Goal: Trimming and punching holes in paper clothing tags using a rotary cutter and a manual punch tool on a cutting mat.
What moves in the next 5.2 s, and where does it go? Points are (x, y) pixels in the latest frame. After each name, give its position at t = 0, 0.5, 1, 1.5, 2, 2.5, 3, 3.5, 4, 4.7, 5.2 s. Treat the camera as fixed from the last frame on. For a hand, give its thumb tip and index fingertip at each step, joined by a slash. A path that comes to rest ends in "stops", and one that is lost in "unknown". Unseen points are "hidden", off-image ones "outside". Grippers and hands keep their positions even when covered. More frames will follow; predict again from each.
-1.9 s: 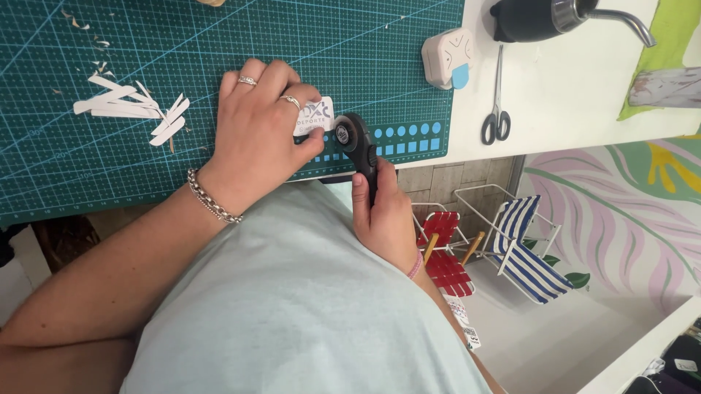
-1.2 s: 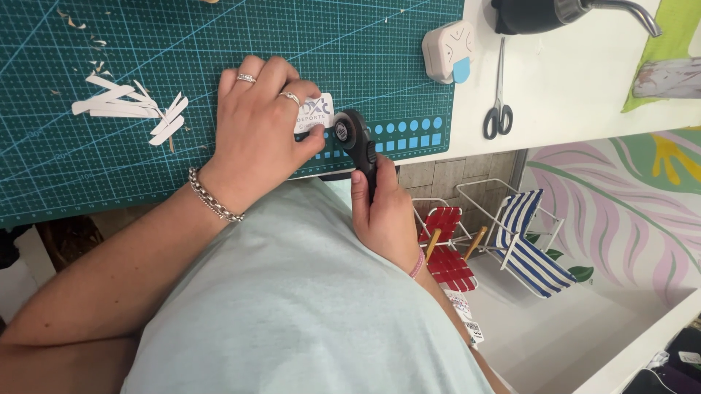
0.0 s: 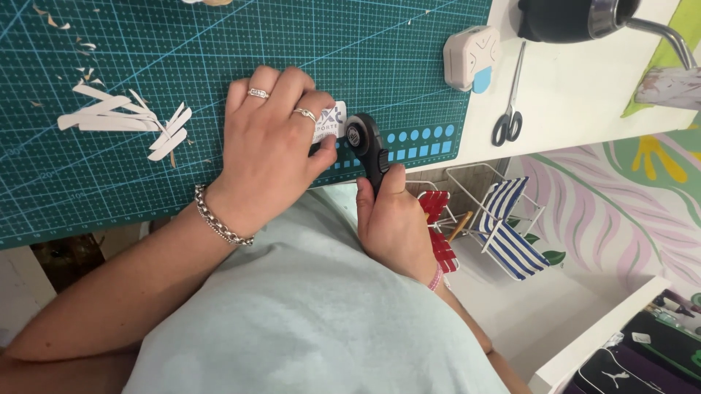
black rotary cutter: (373, 160) (376, 155) (375, 149) (401, 108) (416, 141) (410, 149) (376, 153) stops
white printed paper tag: (326, 121) (327, 118) (326, 117) (323, 121) (323, 131) (328, 144) (319, 124) (316, 121) stops
left hand: (327, 132)/(327, 108) (325, 130)/(325, 107) (321, 130)/(324, 108) (323, 133)/(327, 108) (318, 140)/(341, 112) (344, 157)/(340, 128) (319, 137)/(320, 109) (317, 131)/(319, 105) stops
right hand: (361, 185)/(385, 182) (363, 179)/(389, 174) (362, 173)/(387, 170) (391, 134)/(408, 140) (414, 163)/(418, 168) (409, 177)/(415, 176) (375, 181)/(384, 172) (370, 185)/(380, 177) (365, 183)/(377, 175) (362, 183)/(376, 181) (359, 181)/(382, 178)

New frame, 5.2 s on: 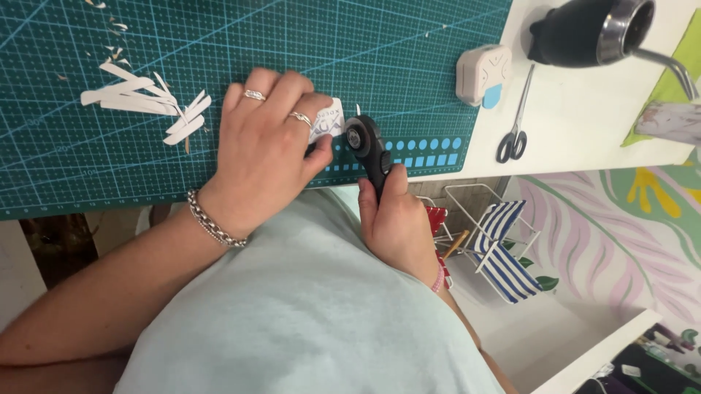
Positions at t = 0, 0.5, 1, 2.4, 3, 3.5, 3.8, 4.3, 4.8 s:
black rotary cutter: (376, 162) (381, 161) (382, 159) (396, 81) stops
white printed paper tag: (325, 120) (325, 116) (326, 115) (316, 133) (315, 116) (347, 161) (332, 157) (329, 157) (308, 126)
white punch with blue lever: (483, 76) (483, 76) (483, 76) (483, 76) (495, 100) (399, 111) (382, 126) (379, 119) (382, 130)
left hand: (324, 133)/(328, 104) (317, 126)/(323, 102) (314, 126)/(322, 104) (315, 139)/(315, 117) (313, 107)/(316, 108) (355, 161)/(332, 157) (336, 150)/(313, 142) (337, 155)/(315, 145) (308, 118)/(296, 88)
right hand: (363, 187)/(386, 186) (369, 184)/(395, 180) (369, 179)/(398, 171) (414, 107)/(442, 77) (472, 119)/(522, 82) (402, 153)/(430, 75) (386, 169)/(423, 90) (403, 159)/(416, 93) (403, 172)/(407, 109)

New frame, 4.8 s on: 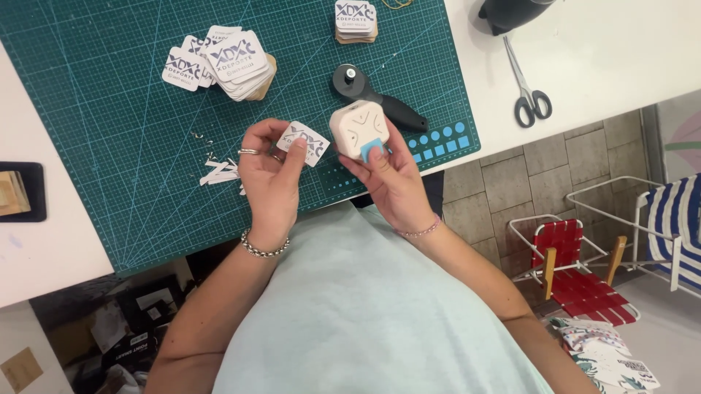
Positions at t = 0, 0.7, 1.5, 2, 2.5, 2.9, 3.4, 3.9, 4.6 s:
white printed paper tag: (303, 143) (318, 160) (321, 157) (331, 169) (332, 173) (340, 182) (337, 182) (347, 183) (366, 160)
white punch with blue lever: (359, 130) (349, 139) (370, 133) (367, 136) (367, 140) (362, 144) (365, 143) (365, 143) (385, 128)
left hand: (302, 139)/(286, 124) (325, 155)/(310, 141) (328, 147)/(317, 130) (322, 156)/(322, 153) (313, 160)/(315, 158) (322, 169)/(327, 168) (318, 169)/(323, 173) (338, 178)/(347, 180) (225, 160)/(228, 154)
right hand: (373, 147)/(375, 111) (357, 155)/(363, 115) (376, 150)/(383, 109) (342, 166)/(375, 116) (343, 169)/(376, 117) (346, 177)/(364, 126) (347, 174)/(373, 120) (348, 174)/(364, 128) (368, 155)/(382, 115)

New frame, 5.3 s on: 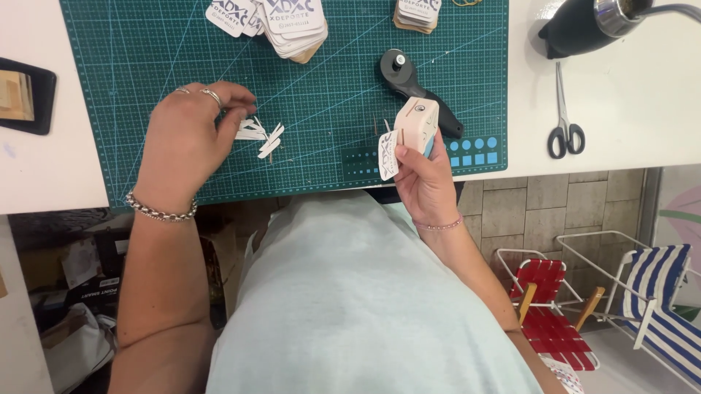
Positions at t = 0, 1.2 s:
white printed paper tag: (388, 155) (378, 132)
white punch with blue lever: (416, 127) (428, 112)
left hand: (239, 112)/(250, 103) (265, 100)/(265, 88)
right hand: (395, 150)/(417, 112) (409, 125)/(440, 105)

